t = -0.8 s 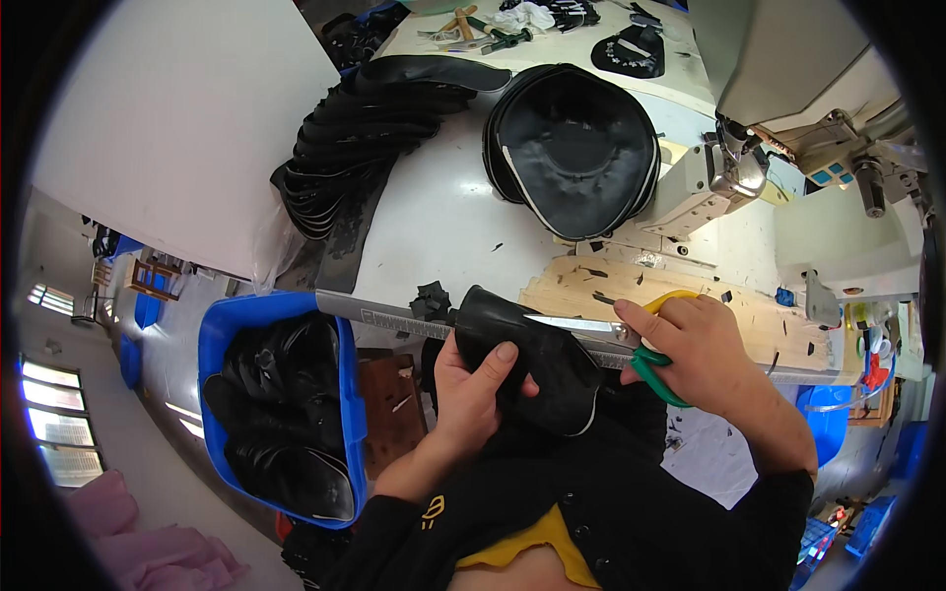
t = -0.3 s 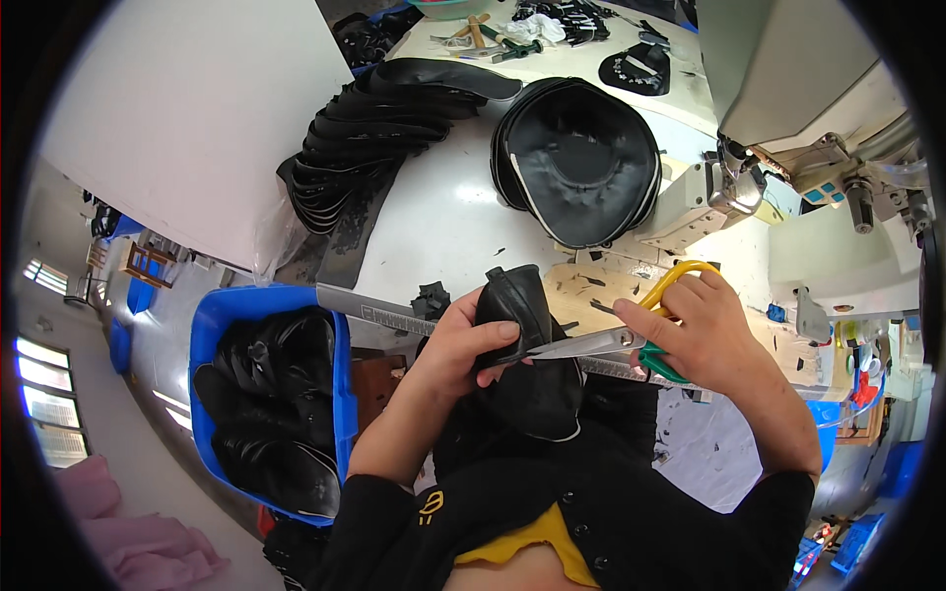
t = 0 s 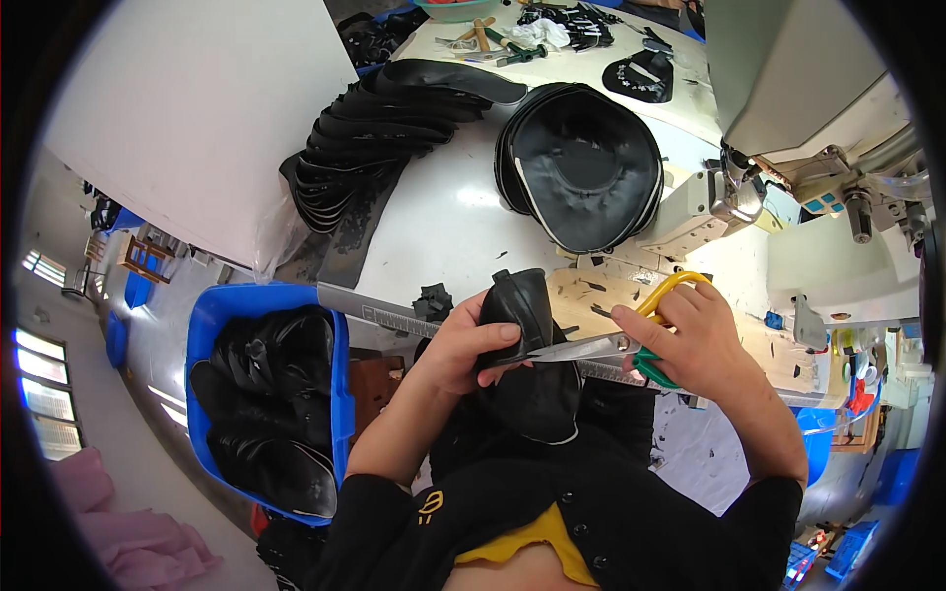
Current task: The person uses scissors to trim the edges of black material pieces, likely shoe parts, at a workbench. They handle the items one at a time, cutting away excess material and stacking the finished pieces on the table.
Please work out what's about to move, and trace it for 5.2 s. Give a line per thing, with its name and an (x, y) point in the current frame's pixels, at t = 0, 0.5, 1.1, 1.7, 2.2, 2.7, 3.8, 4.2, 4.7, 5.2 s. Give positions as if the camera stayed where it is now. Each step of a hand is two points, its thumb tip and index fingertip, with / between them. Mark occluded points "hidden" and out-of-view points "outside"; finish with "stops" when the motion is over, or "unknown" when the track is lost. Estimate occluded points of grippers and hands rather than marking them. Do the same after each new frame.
scissors with green and yellow handles: (622, 343) (600, 305) (542, 253) (545, 245) (545, 244) (545, 243) (545, 245) (547, 244) (546, 255) (548, 268)
single black shoe upper: (529, 355) (512, 347) (475, 291) (456, 109) (453, 71) (459, 83) (356, 143) (403, 122) (390, 115) (412, 110)
fanned stack of black shoe uppers: (372, 142) (372, 142) (372, 142) (372, 142) (372, 142) (373, 120) (363, 171) (375, 160) (370, 163) (369, 153)
left hand: (513, 330)/(532, 307) (442, 341)/(501, 287) (411, 230)/(412, 217) (380, 65)/(381, 61) (440, 87)/(431, 88) (460, 115)/(431, 112) (326, 237)/(310, 176) (382, 180)/(375, 130) (384, 136)/(344, 127) (559, 123)/(557, 87)
right hand: (630, 357)/(620, 313) (582, 352)/(586, 283) (534, 298)/(523, 251) (550, 280)/(519, 257) (543, 277)/(518, 254) (546, 278)/(521, 255) (543, 276)/(521, 254) (546, 275)/(524, 250) (537, 290)/(518, 259) (546, 314)/(518, 267)

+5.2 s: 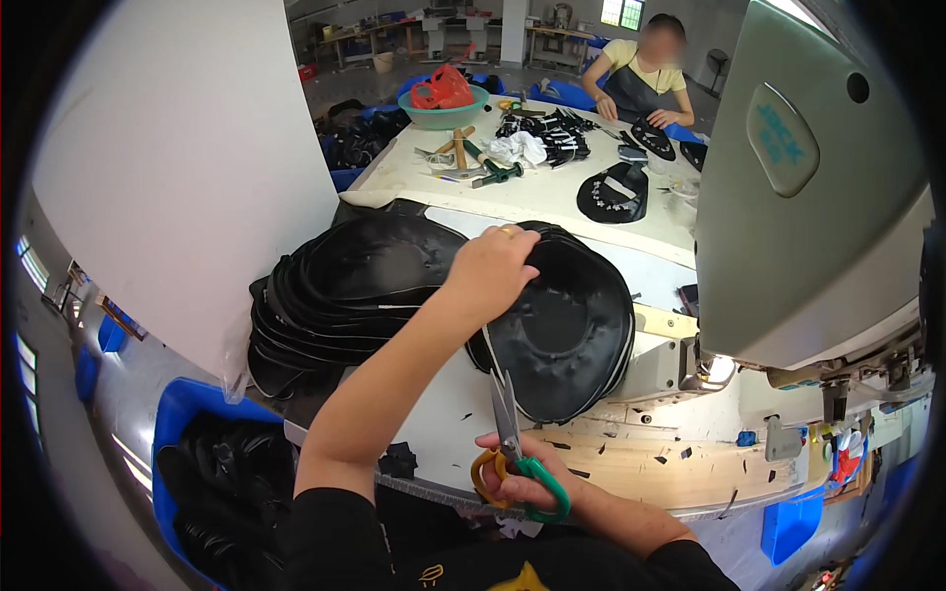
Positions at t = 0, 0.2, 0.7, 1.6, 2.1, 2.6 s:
scissors with green and yellow handles: (510, 445) (519, 437) (528, 476) (578, 439) (652, 431) (655, 460)
round stack of black shoe uppers with flower studs: (556, 322) (557, 322) (518, 296) (365, 461) (421, 423) (522, 410)
left hand: (530, 274)/(530, 233) (533, 254)/(529, 221) (484, 240)/(481, 211) (324, 385)/(356, 354) (406, 369)/(425, 363) (470, 336)/(441, 306)
right hand: (506, 488)/(480, 440) (509, 478)/(486, 430) (518, 515)/(492, 465) (563, 474)/(583, 418) (676, 450)/(677, 414) (475, 409)/(484, 389)

